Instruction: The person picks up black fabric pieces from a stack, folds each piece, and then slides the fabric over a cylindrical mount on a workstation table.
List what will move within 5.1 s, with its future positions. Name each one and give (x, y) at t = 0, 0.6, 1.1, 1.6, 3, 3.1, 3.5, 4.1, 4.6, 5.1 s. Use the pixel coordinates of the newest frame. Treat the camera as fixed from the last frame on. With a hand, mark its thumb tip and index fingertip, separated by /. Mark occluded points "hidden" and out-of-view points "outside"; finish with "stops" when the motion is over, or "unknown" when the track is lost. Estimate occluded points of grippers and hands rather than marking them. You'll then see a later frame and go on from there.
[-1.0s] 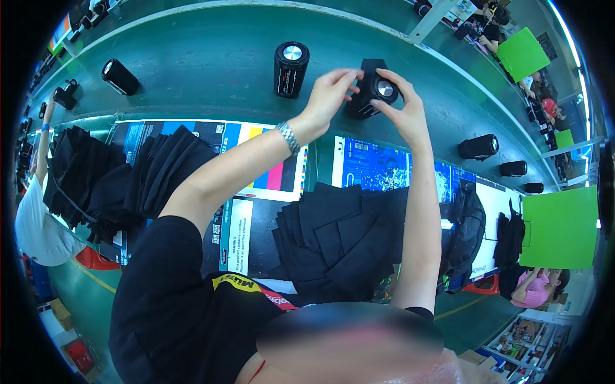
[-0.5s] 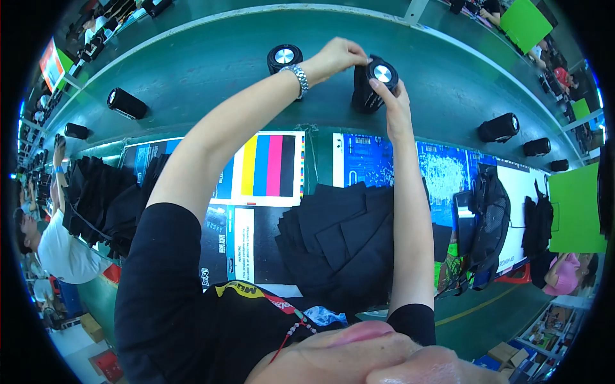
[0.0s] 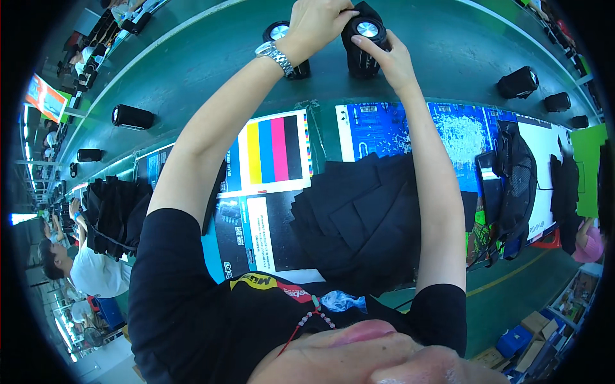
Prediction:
black cylindrical speaker: (365, 46) (386, 61) (406, 62) (410, 66) (431, 83) (432, 78) (447, 72) (443, 66) (440, 110) (440, 110)
black cylindrical speaker: (288, 53) (288, 53) (288, 53) (288, 53) (288, 53) (288, 53) (288, 53) (288, 53) (401, 46) (289, 68)
black fabric piece: (361, 13) (373, 38) (397, 28) hidden hidden hidden (448, 44) hidden hidden hidden
left hand: (355, 10)/(349, 7) (378, 30)/(370, 26) (404, 25)/(399, 22) (400, 16)/(397, 8) (444, 39)/(432, 29) (455, 46)/(441, 35) outside/(439, 13) (424, 40)/(432, 52) (242, 171)/(233, 149) (212, 184)/(201, 175)
right hand: (356, 43)/(369, 37) (382, 53)/(390, 45) (393, 54)/(402, 47) (387, 50)/(397, 44) (419, 38)/(422, 40) (420, 47)/(423, 42) (471, 23)/(441, 18) (464, 52)/(449, 49) (397, 31)/(416, 2) (276, 59)/(289, 22)

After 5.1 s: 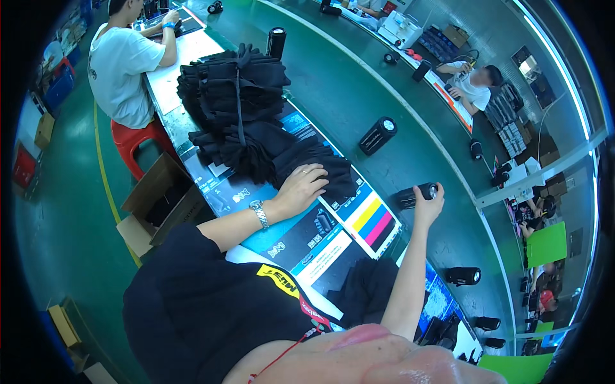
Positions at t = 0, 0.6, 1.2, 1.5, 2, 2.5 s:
black cylindrical speaker: (414, 196) (425, 203) (425, 203) (425, 203) (425, 203) hidden
black fabric piece: hidden (380, 183) (384, 236) (373, 236) (428, 257) (452, 224)
black fabric piece: hidden hidden (338, 185) (360, 218) (402, 241) (439, 212)
left hand: (322, 191)/(327, 179) (360, 186)/(369, 181) (333, 182)/(335, 176) (362, 199)/(367, 195) (404, 222)/(404, 226) (443, 196)/(443, 196)
right hand: (417, 186)/(440, 181) (392, 201)/(381, 193) (390, 225)/(382, 227) (382, 218)/(376, 208) (425, 239)/(428, 237) (455, 220)/(459, 219)

